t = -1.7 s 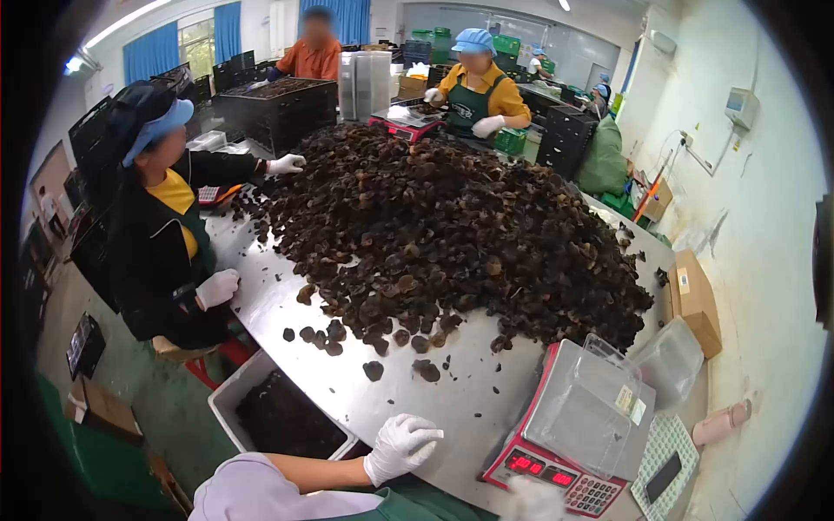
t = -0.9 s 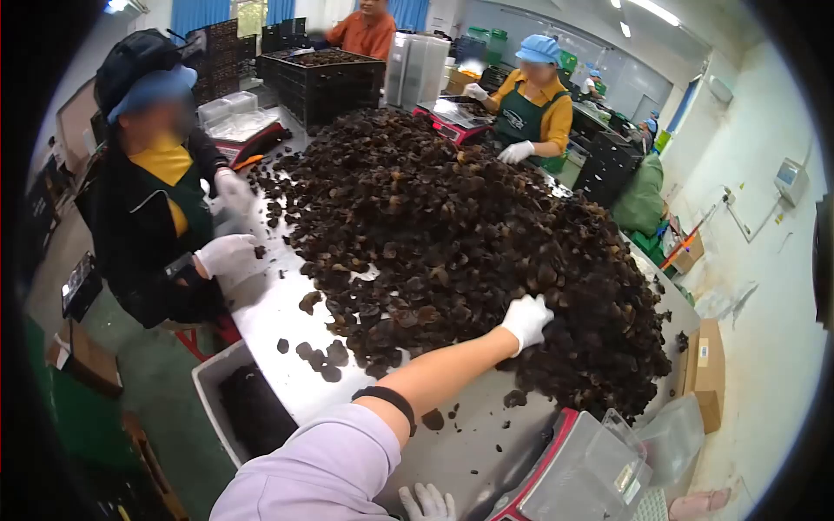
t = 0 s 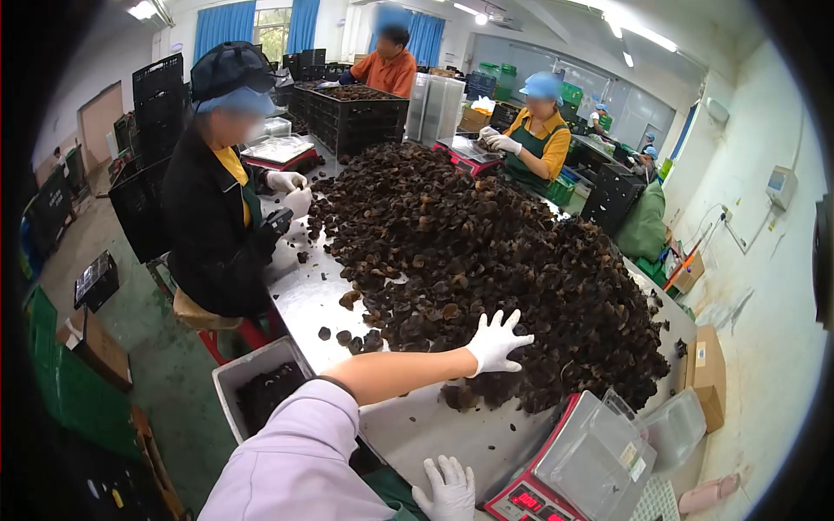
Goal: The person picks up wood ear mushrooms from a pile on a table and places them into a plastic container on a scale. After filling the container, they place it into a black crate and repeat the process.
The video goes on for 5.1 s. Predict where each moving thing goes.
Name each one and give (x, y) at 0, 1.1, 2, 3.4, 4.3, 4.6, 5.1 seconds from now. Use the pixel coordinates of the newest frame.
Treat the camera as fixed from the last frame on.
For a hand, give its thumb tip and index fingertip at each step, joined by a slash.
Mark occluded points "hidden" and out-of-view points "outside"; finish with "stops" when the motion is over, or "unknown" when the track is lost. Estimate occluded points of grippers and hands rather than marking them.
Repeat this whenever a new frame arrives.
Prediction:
large brown wood ear mushroom: hidden (472, 428) (603, 474) (594, 490) stops
handful of dark wood ear mushrooms: hidden hidden (448, 399) (356, 357) (429, 375) (429, 387) (420, 378)
small bunch of dark wood ear mushrooms: hidden hidden hidden (487, 444) (479, 415) (470, 447) (609, 465)
left hand: (516, 369)/(532, 338) (417, 413)/(431, 404) (452, 406)/(450, 398) (348, 332)/(366, 340) (438, 378)/(448, 369) (440, 390)/(446, 378) (446, 373)/(445, 374)
right hand: (416, 490)/(429, 462) (426, 484)/(436, 466) (609, 483)/(618, 471) (494, 439)/(496, 435) (472, 414)/(484, 403) (470, 447)/(482, 445) (610, 465)/(621, 459)

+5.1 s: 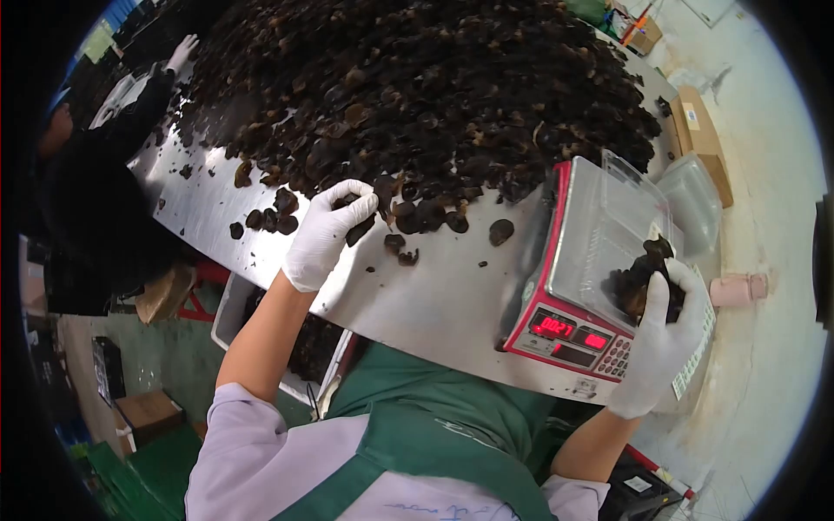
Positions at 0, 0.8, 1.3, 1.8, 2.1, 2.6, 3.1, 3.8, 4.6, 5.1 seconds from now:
large brown wood ear mushroom: (635, 302) (635, 302) (635, 302) (649, 302) (554, 298) (502, 311) (501, 316) (478, 302) (454, 251) (652, 292)
handful of dark wood ear mushrooms: (354, 216) (612, 266) (613, 263) hidden hidden hidden hidden hidden hidden hidden
left hand: (373, 197)/(374, 199) (652, 257)/(669, 239) (417, 232)/(421, 229) (580, 333)/(611, 272) (556, 326)/(571, 273) (492, 324)/(514, 299) (490, 328)/(517, 308) (465, 311)/(484, 291) (454, 278)/(473, 249) (634, 312)/(679, 275)
right hand: (653, 275)/(665, 265) (665, 363)/(668, 352) (655, 324)/(663, 313) (667, 311)/(659, 318) (578, 309)/(569, 314) (540, 327)/(543, 297) (542, 335)/(541, 326) (525, 319)/(532, 307) (494, 340)/(507, 334) (470, 365)/(468, 355)

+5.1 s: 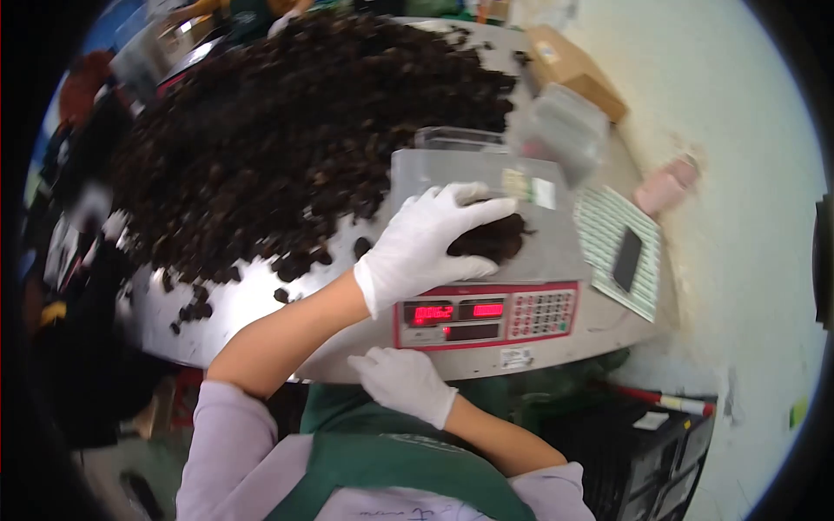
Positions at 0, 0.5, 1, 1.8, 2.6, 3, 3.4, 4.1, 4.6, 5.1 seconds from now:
small wood ear mushroom scrap: hidden (318, 254) (321, 255) (208, 378) hidden hidden hidden hidden hidden hidden
dark wood ear mushroom piece: hidden hidden hidden (297, 260) (314, 299) (312, 312) (331, 322) hidden hidden hidden
handful of dark wood ear mushrooms: hidden hidden hidden hidden hidden hidden (255, 242) (247, 276) (237, 273) (247, 289)
left hand: (480, 266)/(510, 206) (285, 262)/(284, 256) (323, 259)/(320, 235) (218, 388)/(208, 367) (314, 311)/(309, 307) (277, 236)/(275, 215) (263, 239)/(263, 231) (249, 269)/(250, 260) (243, 269)/(243, 257) (255, 288)/(249, 276)
right hand: (365, 374)/(359, 366) (348, 374)/(343, 366) (349, 374)/(341, 364) (347, 374)/(339, 365) (344, 368)/(330, 352) (323, 328)/(303, 303) (340, 325)/(340, 298) (374, 320)/(356, 300) (365, 330)/(347, 312) (383, 338)/(363, 324)

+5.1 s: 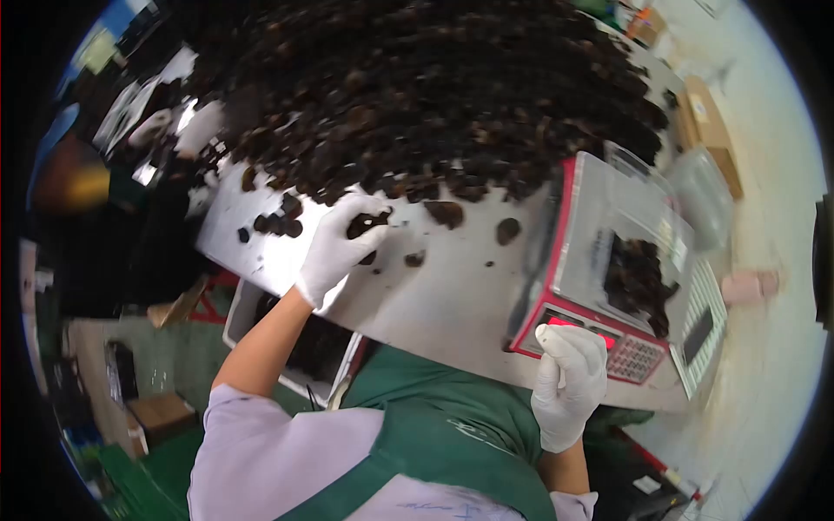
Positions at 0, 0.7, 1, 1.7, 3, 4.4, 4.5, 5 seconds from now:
handful of dark wood ear mushrooms: (366, 227) (628, 267) (632, 282) (632, 282) (632, 282) hidden hidden hidden
small clump of wood ear mushrooms: hidden hidden hidden hidden (547, 183) (637, 210) (652, 256) (658, 262)
left hand: (383, 232)/(378, 214) (628, 274)/(650, 231) (463, 187)/(467, 148) (407, 131)/(437, 128) (559, 178)/(563, 170) (664, 227)/(671, 221) (663, 275)/(679, 255) (613, 279)/(622, 254)
right hand: (542, 349)/(540, 334) (661, 341)/(679, 315) (640, 352)/(647, 331) (623, 345)/(626, 328) (654, 355)/(660, 342) (652, 356)/(664, 345) (657, 353)/(670, 339) (640, 319)/(647, 305)

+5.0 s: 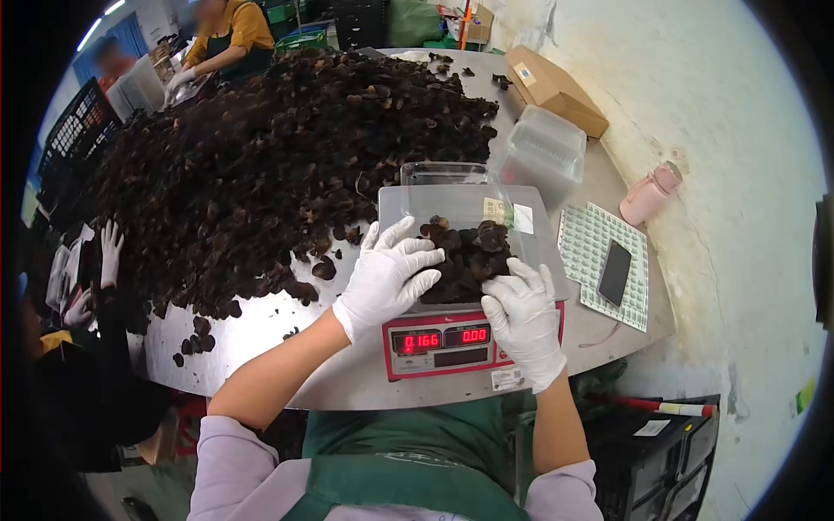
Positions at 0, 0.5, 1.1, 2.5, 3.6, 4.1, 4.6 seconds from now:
clear plastic clamshell container: (463, 237) (463, 237) (463, 237) (472, 279) hidden hidden hidden
clear plastic clamshell container: hidden hidden hidden hidden hidden (533, 158) (503, 158)
left hand: (434, 280)/(437, 254) (391, 283)/(389, 257) (347, 269)/(352, 255) (406, 348)/(401, 329) (430, 396)/(444, 384) (295, 379)/(301, 369) (299, 260)/(301, 248)
right hand: (486, 300)/(487, 284) (530, 306)/(530, 291) (561, 278)/(556, 265) (535, 324)/(526, 325) (742, 398)/(745, 384) (554, 168)/(553, 162) (528, 181)/(531, 171)

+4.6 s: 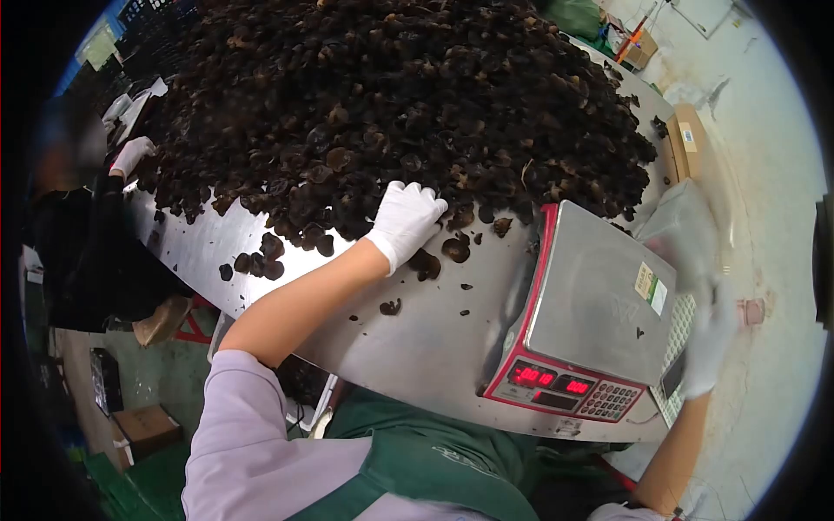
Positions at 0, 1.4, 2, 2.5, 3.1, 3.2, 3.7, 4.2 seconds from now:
clear plastic clamshell container: (687, 247) (607, 294) (607, 294) (607, 294) (607, 294) (607, 294) (572, 289) (559, 353)
large handful of wood ear mushrooms: hidden (379, 212) (371, 216) (559, 273) (631, 338) (630, 341) (557, 337) (493, 326)
left hand: (430, 223)/(436, 210) (414, 233)/(408, 180) (357, 159)/(372, 177) (576, 215)/(576, 238) (629, 341)/(630, 323) (621, 333)/(633, 313) (488, 328)/(502, 321) (504, 320)/(510, 304)
right hand: (699, 287)/(704, 278) (418, 390)/(412, 379) (419, 399)/(413, 387) (609, 391)/(626, 373) (658, 351)/(648, 350) (658, 354)/(650, 353) (631, 346)/(633, 344) (581, 323)/(582, 313)

